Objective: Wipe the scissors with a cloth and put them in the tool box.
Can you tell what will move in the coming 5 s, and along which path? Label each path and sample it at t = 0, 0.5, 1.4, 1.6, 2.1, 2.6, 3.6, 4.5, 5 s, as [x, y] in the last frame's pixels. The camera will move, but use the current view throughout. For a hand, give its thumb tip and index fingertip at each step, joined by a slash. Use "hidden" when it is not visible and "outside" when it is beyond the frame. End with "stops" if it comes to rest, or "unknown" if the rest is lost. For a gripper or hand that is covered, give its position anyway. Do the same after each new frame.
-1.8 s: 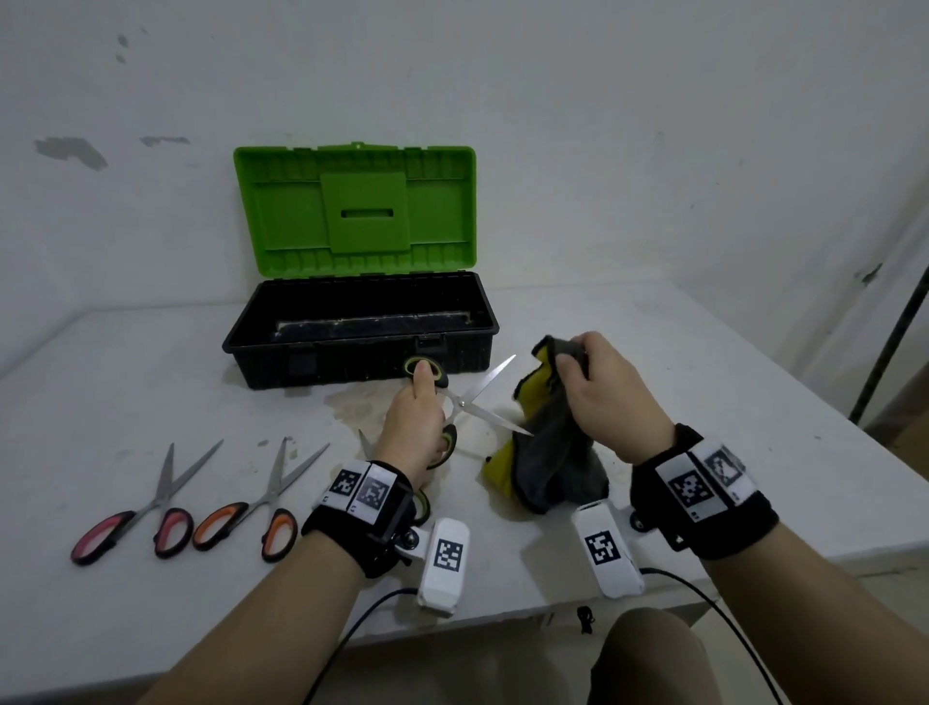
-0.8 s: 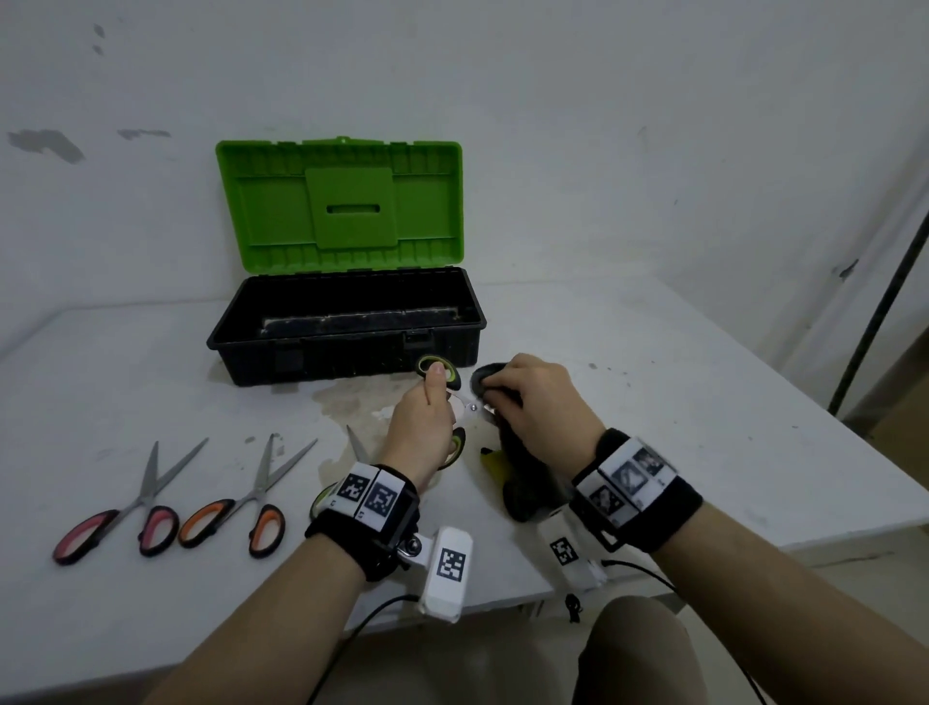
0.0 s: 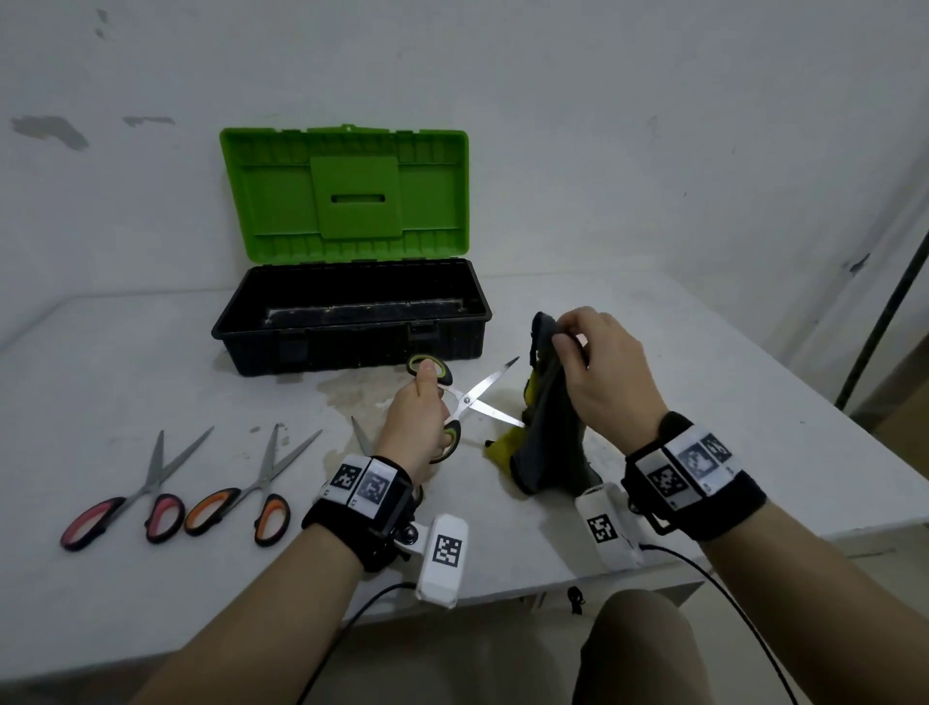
green and black scissors: [464, 401] [466, 405] [459, 406] [464, 405] [479, 408] [484, 401] [471, 405] [470, 393] [451, 384]
grey and yellow cloth: [543, 422] [524, 461] [520, 462] [523, 463] [526, 458] [529, 450] [524, 459] [536, 442] [534, 467]
left hand: [427, 360]/[445, 397] [440, 360]/[477, 393] [423, 360]/[466, 388] [430, 360]/[469, 392] [441, 361]/[465, 399] [438, 359]/[466, 393] [442, 353]/[471, 407] [419, 348]/[450, 405] [399, 348]/[425, 389]
right hand: [561, 336]/[556, 333] [469, 398]/[466, 403] [470, 407]/[458, 396] [468, 405]/[469, 405] [493, 380]/[499, 390] [507, 376]/[498, 379] [486, 399]/[477, 396] [552, 368]/[545, 368] [531, 412]/[524, 412]

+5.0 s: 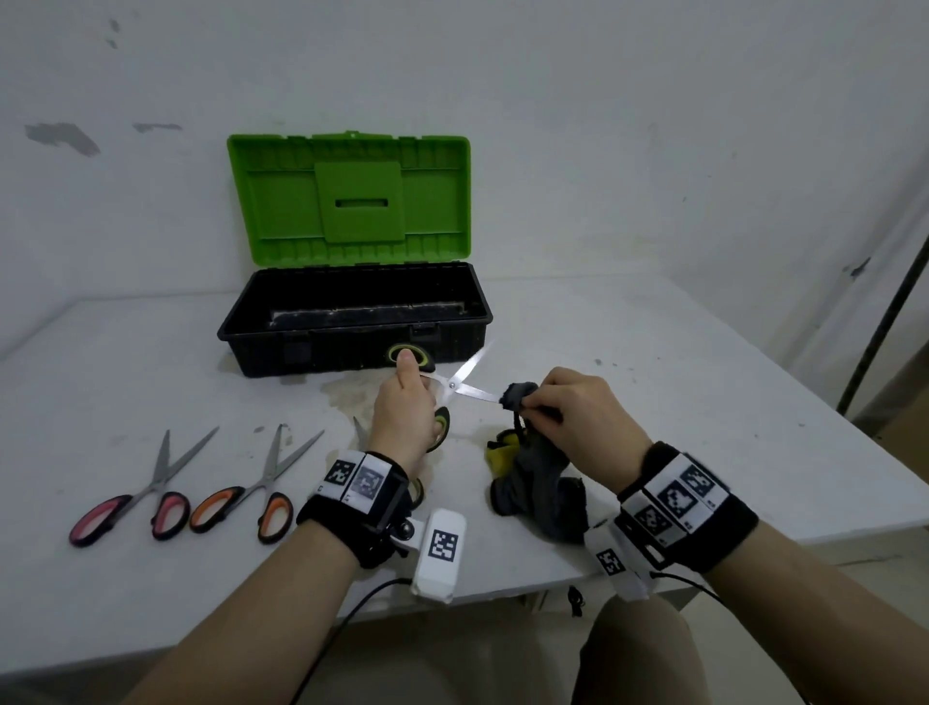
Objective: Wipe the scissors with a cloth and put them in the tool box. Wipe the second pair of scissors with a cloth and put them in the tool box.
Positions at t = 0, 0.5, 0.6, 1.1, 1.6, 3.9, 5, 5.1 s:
green and black scissors: [451, 385] [444, 371] [449, 369] [486, 349] [467, 351] hidden hidden hidden
green and black scissors: [366, 446] [366, 446] [366, 446] [366, 446] [366, 446] [366, 446] [375, 468] [375, 459]
grey and yellow cloth: [534, 468] [536, 444] [533, 448] [532, 461] [527, 459] [554, 464] [534, 447] [539, 444]
left hand: [401, 350]/[426, 390] [397, 358]/[413, 382] [409, 362]/[418, 386] [452, 355]/[460, 361] [453, 378]/[452, 367] [229, 323]/[232, 320] [357, 478]/[342, 483] [361, 461]/[350, 462]
right hand: [530, 413]/[523, 413] [535, 375]/[532, 374] [524, 384]/[523, 384] [491, 376]/[493, 384] [482, 361]/[480, 370] [437, 311]/[449, 303] [549, 434]/[542, 429] [562, 412]/[557, 409]

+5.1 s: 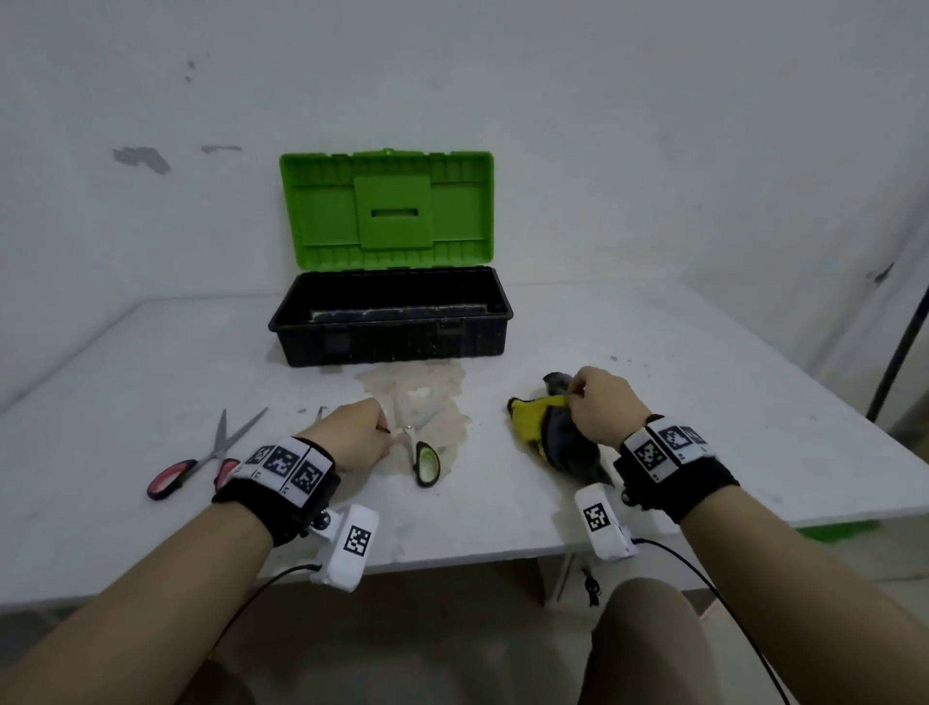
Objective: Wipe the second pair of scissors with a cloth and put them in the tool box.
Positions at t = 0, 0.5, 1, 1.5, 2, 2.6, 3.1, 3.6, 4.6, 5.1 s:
green and black scissors: [406, 433] [452, 367] [461, 378] [468, 384] [476, 393] [469, 392] [480, 393] [485, 390] [482, 396] [487, 386]
grey and yellow cloth: [556, 430] [539, 395] [523, 393] [504, 400] [493, 412] [516, 387] [497, 397] [495, 415] [517, 385] [494, 419]
left hand: [393, 436]/[384, 437] [446, 376]/[450, 385] [455, 381]/[457, 394] [484, 397]/[460, 405] [494, 410]/[471, 418] [488, 410]/[465, 419] [501, 407]/[473, 419] [506, 408]/[473, 418] [500, 414]/[471, 424] [510, 406]/[470, 416]
right hand: [576, 395]/[573, 394] [539, 354]/[528, 352] [543, 358]/[529, 359] [508, 357]/[516, 372] [484, 383]/[484, 388] [528, 354]/[519, 359] [498, 368]/[498, 377] [490, 378]/[486, 382] [535, 340]/[533, 344] [491, 376]/[487, 385]

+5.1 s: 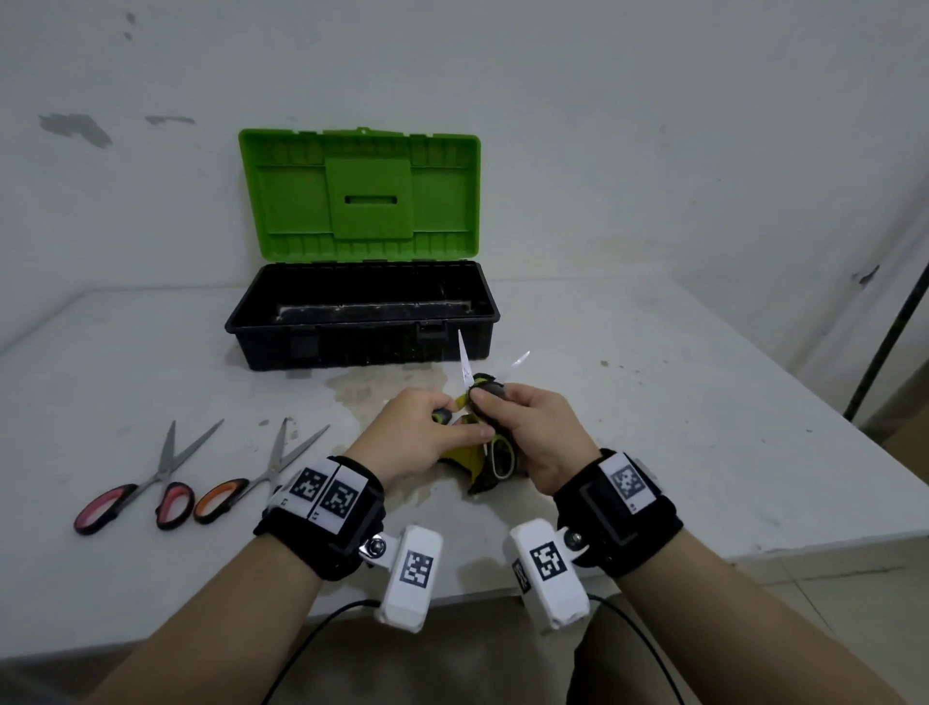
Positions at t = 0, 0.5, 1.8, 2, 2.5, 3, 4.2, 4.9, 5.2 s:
green and black scissors: [472, 404] [481, 375] [446, 393] [456, 403] [464, 401] [471, 406] [473, 402] stops
grey and yellow cloth: [479, 436] [499, 398] [501, 433] [498, 447] [520, 439] [517, 448] [521, 459] [528, 452] [528, 454]
left hand: [498, 428]/[452, 438] [459, 360]/[475, 398] [422, 357]/[428, 398] [438, 364]/[444, 408] [442, 367]/[439, 414] [449, 370]/[450, 412] [461, 364]/[460, 412] [454, 366]/[456, 411] [454, 358]/[459, 398]
right hand: [476, 393]/[472, 402] [505, 359]/[497, 364] [509, 368]/[502, 365] [480, 391]/[474, 382] [523, 357]/[516, 354] [511, 375]/[504, 372] [498, 387]/[494, 387] [521, 372]/[515, 372] [513, 380]/[509, 378]

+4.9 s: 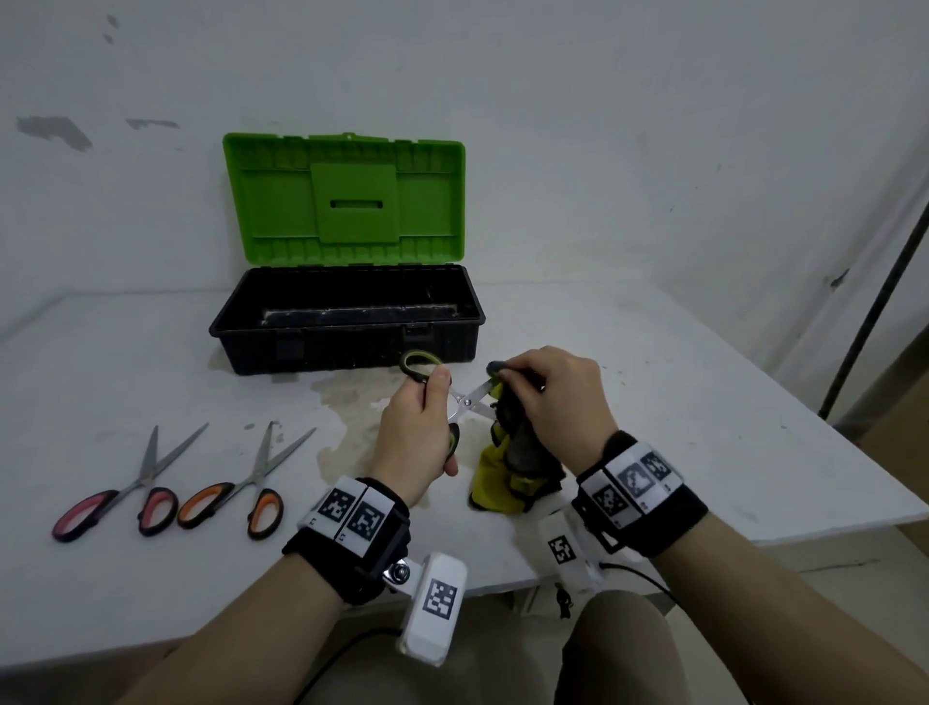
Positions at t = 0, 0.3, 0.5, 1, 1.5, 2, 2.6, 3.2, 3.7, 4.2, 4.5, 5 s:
green and black scissors: [463, 403] [460, 397] [464, 401] [446, 402] [445, 403] [458, 406] [449, 403] [444, 398] [447, 403] [451, 416] [449, 405] [452, 401]
grey and yellow cloth: [512, 451] [512, 452] [512, 453] [544, 437] [495, 472] [496, 462] [497, 468] [496, 464] [497, 464] [501, 470] [495, 461] [505, 459]
left hand: [440, 367]/[442, 412] [439, 359]/[445, 399] [439, 363]/[446, 404] [405, 371]/[426, 402] [421, 367]/[449, 398] [425, 370]/[445, 404] [429, 366]/[451, 400] [417, 360]/[438, 393] [416, 365]/[439, 399] [424, 377]/[441, 414] [429, 368]/[448, 408] [413, 365]/[433, 399]
right hand: [505, 372]/[499, 372] [498, 380]/[494, 378] [500, 380]/[496, 381] [578, 330]/[573, 324] [454, 401]/[446, 393] [470, 380]/[463, 385] [456, 403]/[455, 403] [465, 402]/[459, 401] [472, 397]/[468, 404] [467, 409]/[467, 415] [462, 400]/[462, 409] [485, 387]/[481, 389]

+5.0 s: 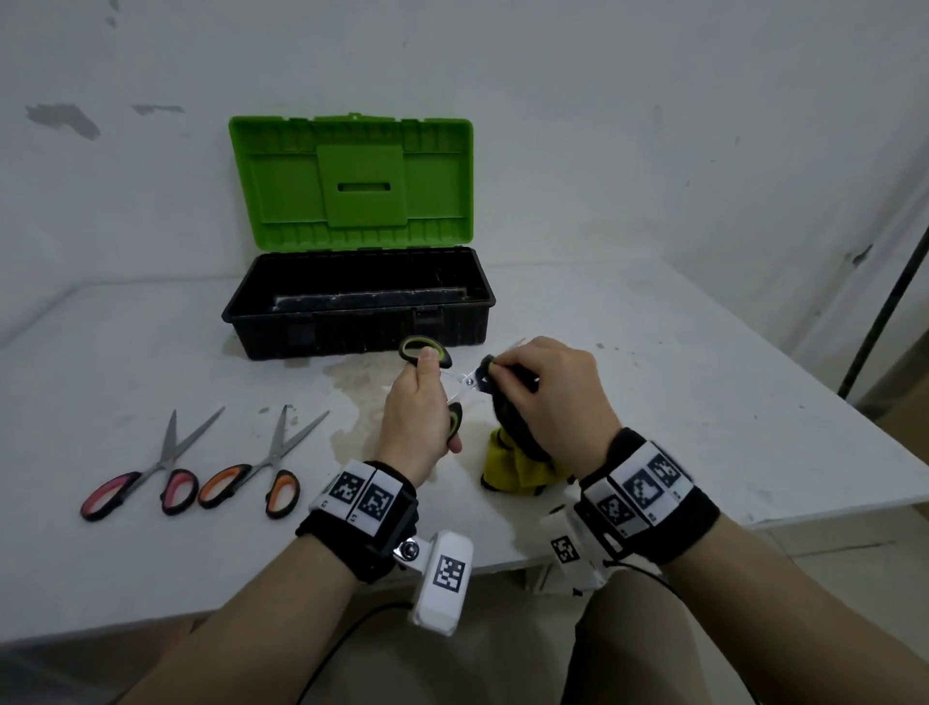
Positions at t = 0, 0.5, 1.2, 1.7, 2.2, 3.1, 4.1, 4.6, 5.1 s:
green and black scissors: [463, 382] [433, 369] [431, 360] [448, 396] [464, 410] [465, 404] stops
grey and yellow cloth: [517, 439] [520, 441] [532, 432] [525, 440] [513, 458] [526, 448] [526, 440] [532, 432] [534, 431]
left hand: [424, 346]/[444, 380] [430, 347]/[426, 384] [430, 354]/[439, 400] [459, 396]/[450, 422] [476, 423]/[448, 442] [482, 409]/[455, 437] [479, 412]/[454, 439] stops
right hand: [497, 367]/[492, 370] [505, 377]/[503, 377] [529, 353]/[527, 353] [509, 378]/[508, 373] [476, 410]/[473, 405] [493, 390]/[491, 387] [501, 373]/[504, 372] [513, 356]/[515, 359] [517, 354]/[521, 357]

